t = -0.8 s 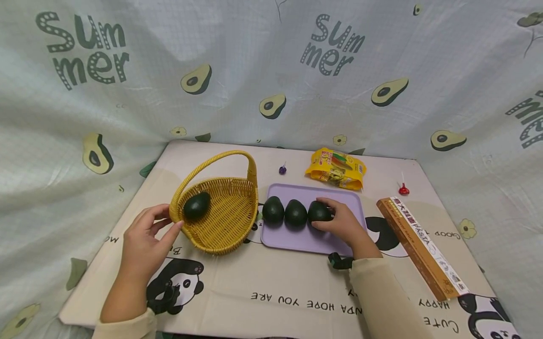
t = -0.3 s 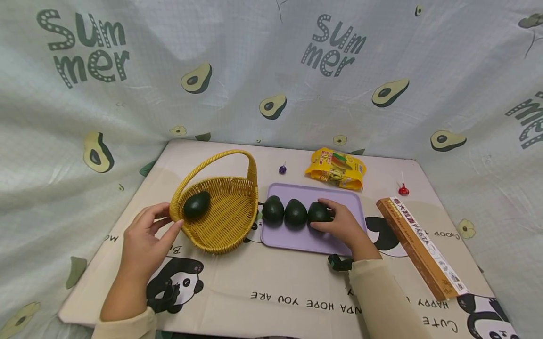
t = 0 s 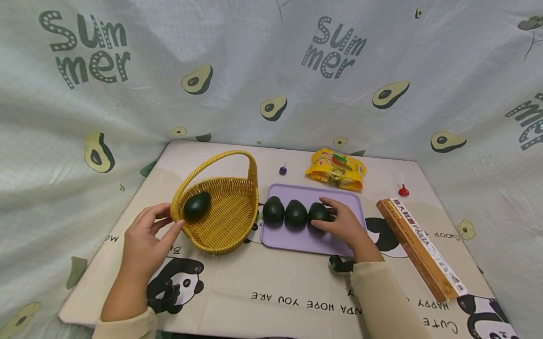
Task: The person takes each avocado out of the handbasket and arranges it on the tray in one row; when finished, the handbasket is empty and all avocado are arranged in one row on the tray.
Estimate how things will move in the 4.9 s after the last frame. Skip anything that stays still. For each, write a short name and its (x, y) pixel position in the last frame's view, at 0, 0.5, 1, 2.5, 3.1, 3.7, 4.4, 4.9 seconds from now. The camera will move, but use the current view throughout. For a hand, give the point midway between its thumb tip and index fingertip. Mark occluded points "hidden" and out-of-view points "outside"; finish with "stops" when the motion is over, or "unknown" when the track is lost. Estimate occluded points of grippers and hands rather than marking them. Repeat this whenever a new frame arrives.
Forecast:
right hand: (312, 210) (306, 202) (287, 198) (225, 188) (213, 198) (197, 196) (189, 208) (192, 210)

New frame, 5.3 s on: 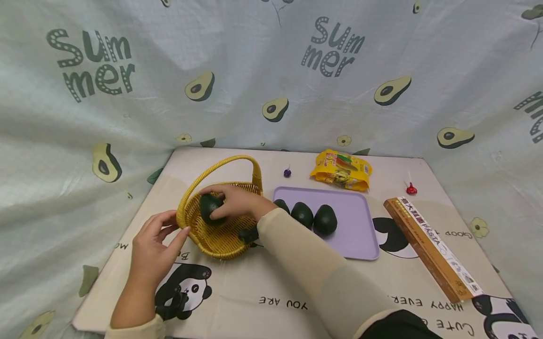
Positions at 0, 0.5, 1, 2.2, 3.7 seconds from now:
dark green avocado: (212, 208) (227, 201) (249, 199) (327, 194) (349, 221)
right hand: (201, 207) (215, 204) (235, 201) (316, 189) (345, 216)

